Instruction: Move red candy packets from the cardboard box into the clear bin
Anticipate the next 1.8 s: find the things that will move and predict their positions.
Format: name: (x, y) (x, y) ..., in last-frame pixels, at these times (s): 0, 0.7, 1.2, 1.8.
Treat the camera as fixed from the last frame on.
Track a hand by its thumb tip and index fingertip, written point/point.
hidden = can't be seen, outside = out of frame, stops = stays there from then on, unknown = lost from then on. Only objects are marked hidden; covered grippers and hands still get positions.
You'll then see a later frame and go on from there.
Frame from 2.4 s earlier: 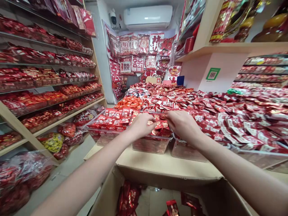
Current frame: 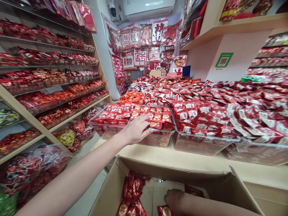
left hand: (152, 131)/(150, 126) (168, 188)/(176, 185) (144, 149)/(150, 142) (153, 155)/(151, 148)

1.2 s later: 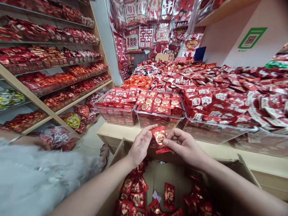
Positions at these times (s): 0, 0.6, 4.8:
red candy packet with gold emblem: (160, 139) (159, 139) (159, 149)
left hand: (152, 132)/(157, 126) (160, 139)/(157, 132) (156, 146)/(158, 147)
right hand: (163, 142)/(169, 145) (164, 141)/(165, 138) (160, 146)/(166, 154)

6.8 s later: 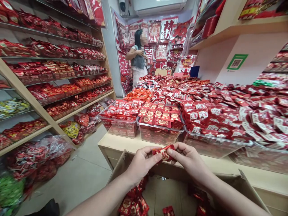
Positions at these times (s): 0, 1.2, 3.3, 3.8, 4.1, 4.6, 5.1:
red candy packet with gold emblem: (164, 154) (166, 106) hidden hidden hidden hidden hidden
left hand: (161, 153)/(163, 149) (156, 154)/(158, 161) unknown
right hand: (168, 150)/(169, 154) (170, 113)/(167, 108) (163, 150)/(161, 155) unknown

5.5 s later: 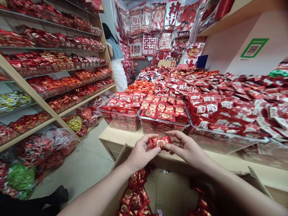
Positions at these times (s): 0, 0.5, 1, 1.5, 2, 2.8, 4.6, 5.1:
red candy packet with gold emblem: (160, 143) (163, 144) (160, 145) (179, 125) (157, 148) (160, 146) hidden hidden
left hand: (161, 149)/(158, 137) (159, 146)/(156, 143) (155, 143)/(153, 146) (151, 139)/(154, 140) (157, 148)/(158, 146) (153, 141)/(157, 141) (185, 198)/(178, 199) (173, 196)/(176, 194)
right hand: (167, 143)/(165, 135) (164, 144)/(167, 146) (162, 146)/(162, 145) (184, 129)/(183, 125) (162, 156)/(155, 144) (165, 142)/(166, 140) unknown

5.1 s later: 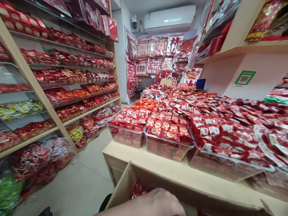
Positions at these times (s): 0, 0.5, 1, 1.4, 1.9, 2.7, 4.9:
red candy packet with gold emblem: hidden hidden (170, 169) (171, 166) (167, 168) (169, 160) hidden
left hand: outside (177, 186)/(182, 186) (169, 161)/(170, 163) (165, 156)/(168, 159) (168, 163)/(163, 149) (157, 150)/(160, 150) outside

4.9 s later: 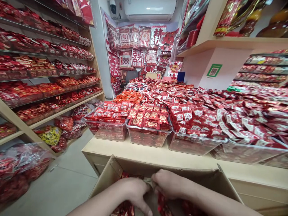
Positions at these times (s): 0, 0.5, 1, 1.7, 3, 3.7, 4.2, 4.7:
red candy packet with gold emblem: hidden (157, 172) (156, 163) (152, 157) (153, 122) (151, 121) stops
left hand: outside/(150, 200) (159, 169)/(164, 173) (158, 163)/(162, 162) (152, 158)/(150, 153) (149, 134)/(150, 121) (153, 132)/(153, 122) (133, 124)/(134, 119) (138, 128)/(138, 120)
right hand: (157, 194)/(160, 197) (159, 161)/(158, 161) (160, 155)/(164, 160) (156, 162)/(155, 158) (157, 120)/(158, 120) (153, 180)/(153, 183) (152, 146)/(151, 148) (153, 127)/(157, 131)

